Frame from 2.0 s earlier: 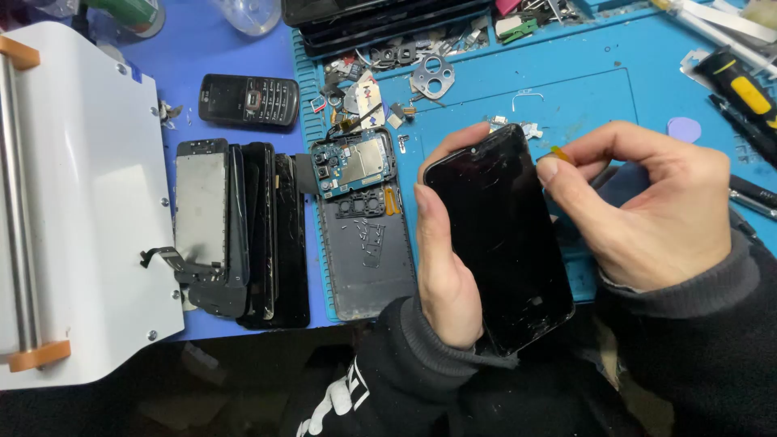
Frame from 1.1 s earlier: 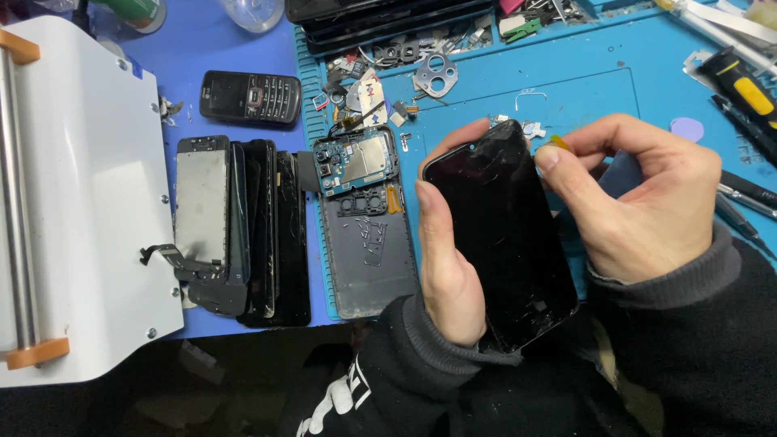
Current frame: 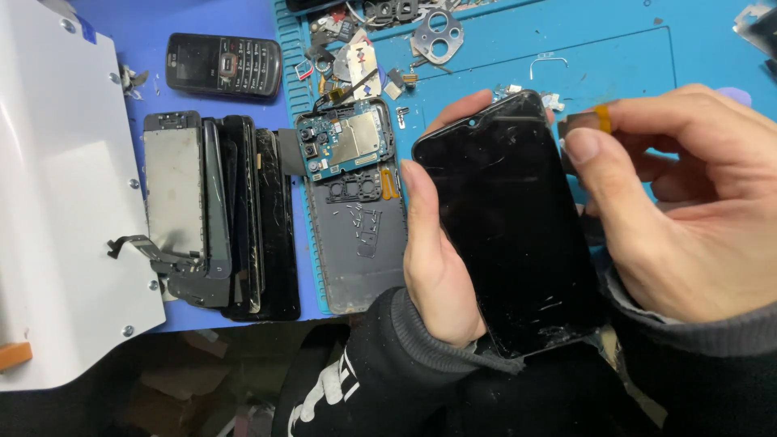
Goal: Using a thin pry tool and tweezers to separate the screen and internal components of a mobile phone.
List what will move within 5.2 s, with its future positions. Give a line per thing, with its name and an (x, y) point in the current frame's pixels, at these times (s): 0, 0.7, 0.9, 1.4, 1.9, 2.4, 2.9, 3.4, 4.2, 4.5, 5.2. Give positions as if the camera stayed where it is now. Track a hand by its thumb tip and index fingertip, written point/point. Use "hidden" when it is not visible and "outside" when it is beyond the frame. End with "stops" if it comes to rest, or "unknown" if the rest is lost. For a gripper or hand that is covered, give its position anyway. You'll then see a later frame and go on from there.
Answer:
black smartphone with cracked screen: (510, 223) (507, 222) (506, 219) (506, 228) (511, 253) (508, 259) (509, 256) (508, 230) (515, 233) (517, 233) (510, 232)
thin metal blade with yellow tape: (588, 123) (581, 127) (586, 124) (583, 130) (580, 132) (568, 107) (572, 98) (579, 97) (587, 112) (594, 97) (584, 85)
left hand: (395, 161)/(485, 120) (392, 154)/(482, 120) (394, 158)/(486, 121) (405, 169)/(490, 122) (408, 181)/(496, 105) (401, 185)/(499, 103) (409, 178)/(504, 105) (399, 174)/(495, 103) (407, 173)/(508, 115) (416, 173)/(513, 117) (406, 168)/(508, 118)
right hand: (580, 134)/(588, 120) (579, 136)/(590, 132) (583, 136)/(593, 129) (576, 144)/(585, 134) (576, 150)/(581, 135) (563, 127)/(569, 114) (562, 114)/(569, 105) (574, 117)/(574, 104) (584, 132)/(584, 119) (584, 113)/(585, 110) (572, 111)/(572, 103)

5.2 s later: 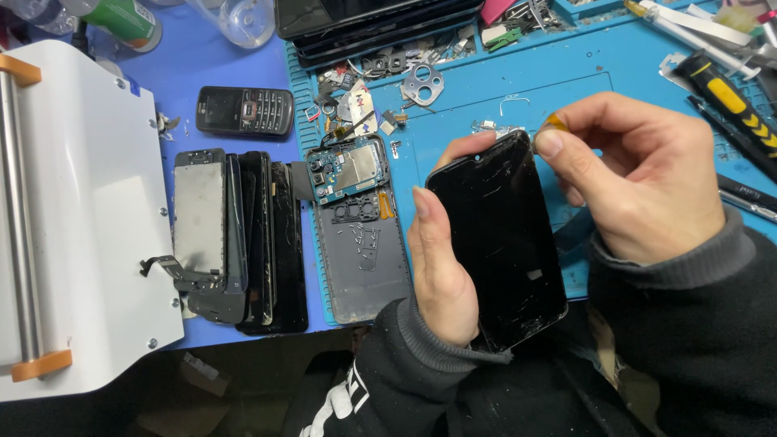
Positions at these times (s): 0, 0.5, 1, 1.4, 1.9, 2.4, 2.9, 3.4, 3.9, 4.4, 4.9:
thin metal blade with yellow tape: (551, 125) (552, 129) (559, 135) (552, 136) (551, 132) (539, 151) (556, 140) (546, 144) (549, 128) stops
left hand: (411, 188)/(491, 150) (417, 189)/(497, 150) (416, 186)/(495, 145) (420, 185)/(497, 146) (415, 179)/(489, 141) (408, 175)/(485, 141) (400, 175)/(473, 133) (404, 182)/(480, 141) (413, 187)/(489, 144) (418, 195)/(467, 122) (428, 206)/(461, 127)
right hand: (543, 145)/(543, 139) (549, 146)/(546, 152) (553, 146)/(557, 138) (547, 143)/(564, 137) (548, 144)/(549, 135) (549, 142)/(551, 138) (552, 149)/(557, 139) (547, 152)/(553, 143) (543, 133)/(559, 137) stops

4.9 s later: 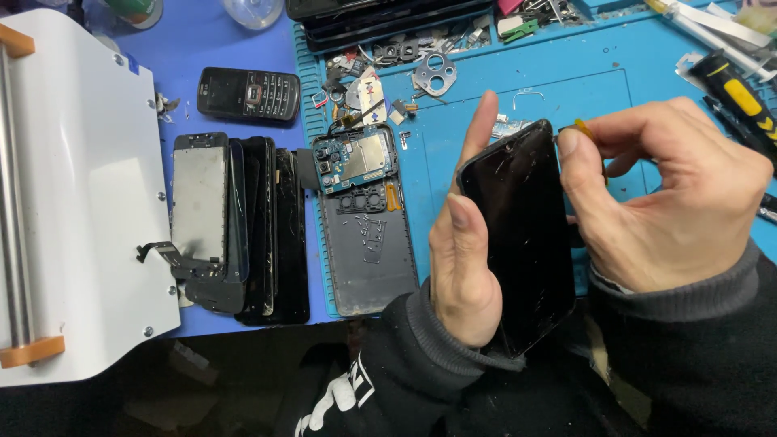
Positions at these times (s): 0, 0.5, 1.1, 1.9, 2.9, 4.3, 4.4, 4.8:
thin metal blade with yellow tape: (574, 126) (585, 113) (589, 117) (583, 115) (593, 118) (587, 110) stops
left hand: (451, 199)/(481, 117) (455, 198)/(505, 125) (462, 206)/(515, 133) (451, 188)/(512, 130) (449, 194)/(507, 124) (456, 189)/(515, 129) stops
right hand: (571, 132)/(589, 134) (574, 120)/(583, 122) (580, 123)/(585, 123) (575, 122)/(579, 123) (583, 125)/(592, 127) (581, 119)/(589, 116) (580, 117)/(587, 113) (579, 118)/(582, 116)

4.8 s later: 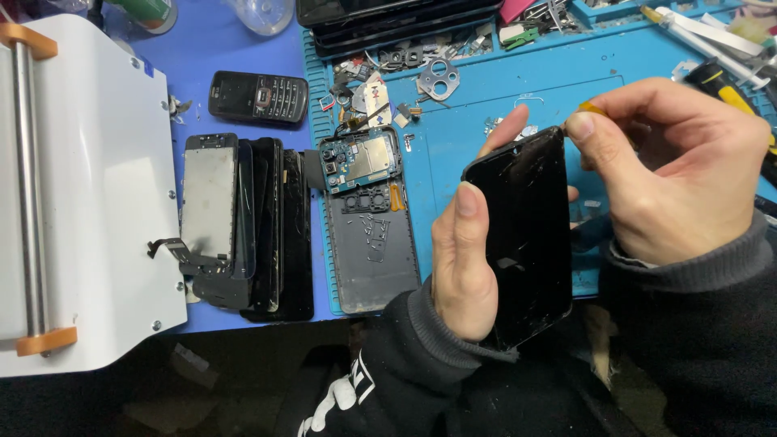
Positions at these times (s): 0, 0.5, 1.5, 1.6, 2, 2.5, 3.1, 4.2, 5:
black smartphone with cracked screen: (521, 237) (508, 233) (512, 234) (513, 235) (518, 235) (517, 239) (517, 241) (510, 247) (510, 223)
thin metal blade with yellow tape: (585, 110) (578, 105) (566, 116) (565, 120) (569, 115) (564, 118) (562, 117) (594, 104) (580, 144)
left hand: (453, 186)/(516, 132) (431, 173)/(485, 109) (444, 169)/(495, 115) (447, 169)/(497, 112) (454, 171)/(507, 120) (451, 177)/(506, 124) (455, 181)/(503, 118) (427, 170)/(494, 128) (433, 149)/(502, 122)
right hand: (578, 121)/(582, 118) (578, 111)/(581, 109) (570, 116)/(577, 129) (572, 122)/(576, 128) (583, 121)/(584, 131) (575, 118)/(576, 126) (563, 124)/(568, 131) (589, 114)/(588, 109) (578, 152)/(580, 152)

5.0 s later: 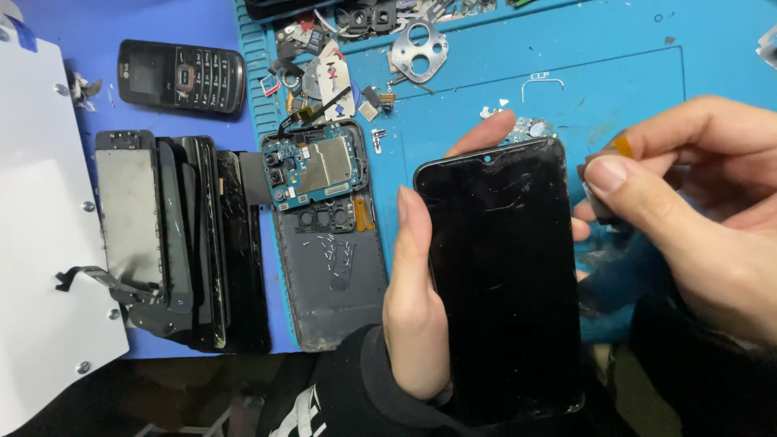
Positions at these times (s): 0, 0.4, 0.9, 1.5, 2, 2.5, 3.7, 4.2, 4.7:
black smartphone with cracked screen: (500, 282) (502, 277) (500, 267) (502, 262) (505, 257) (507, 267) (511, 308) (507, 314) (507, 318)
thin metal blade with yellow tape: (609, 152) (600, 156) (604, 164) (601, 164) (606, 152) (604, 147) (590, 118) (568, 141) (571, 143)
clear bluish plastic sheet: (622, 267) (619, 265) (610, 274) (608, 273) (616, 266) (618, 266) (603, 246) (603, 249) (602, 254)
left hand: (393, 183)/(500, 122) (394, 182)/(498, 122) (421, 175)/(514, 124) (416, 200)/(512, 133) (415, 180)/(518, 129) (408, 178)/(524, 138) (389, 198)/(525, 113) (387, 200)/(520, 123) (390, 201)/(522, 125)
right hand: (605, 164)/(609, 162) (596, 174)/(607, 166) (597, 184)/(614, 170) (592, 183)/(611, 173) (595, 171)/(608, 166) (590, 165)/(600, 163) (582, 147)/(579, 131) (578, 157)/(573, 142) (583, 157)/(577, 149)

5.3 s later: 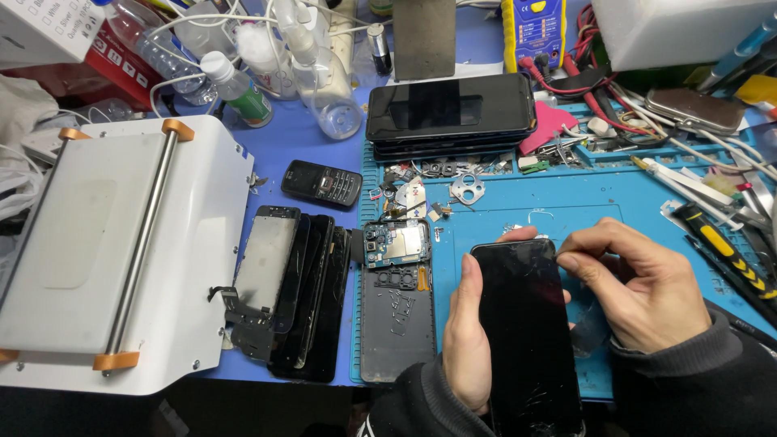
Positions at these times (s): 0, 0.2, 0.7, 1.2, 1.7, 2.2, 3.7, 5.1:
black smartphone with cracked screen: (526, 340) (528, 339) (520, 331) (515, 328) (517, 315) (516, 308) (518, 327) (514, 323)
thin metal blade with yellow tape: (561, 254) (564, 252) (557, 260) (579, 239) (575, 249) (576, 250) (565, 267) (562, 280)
left hand: (462, 254)/(529, 233) (464, 253)/(533, 232) (460, 259)/(522, 238) (454, 259)/(518, 240) (461, 257)/(522, 245) (467, 256)/(525, 240) (454, 260)/(517, 247) (460, 266)/(518, 242)
right hand: (569, 263)/(566, 257) (573, 261)/(572, 257) (564, 267)/(564, 259) (579, 245)/(579, 242) (571, 253)/(571, 257) (570, 252)/(573, 253) (586, 264)/(565, 257) (569, 279)/(564, 252)

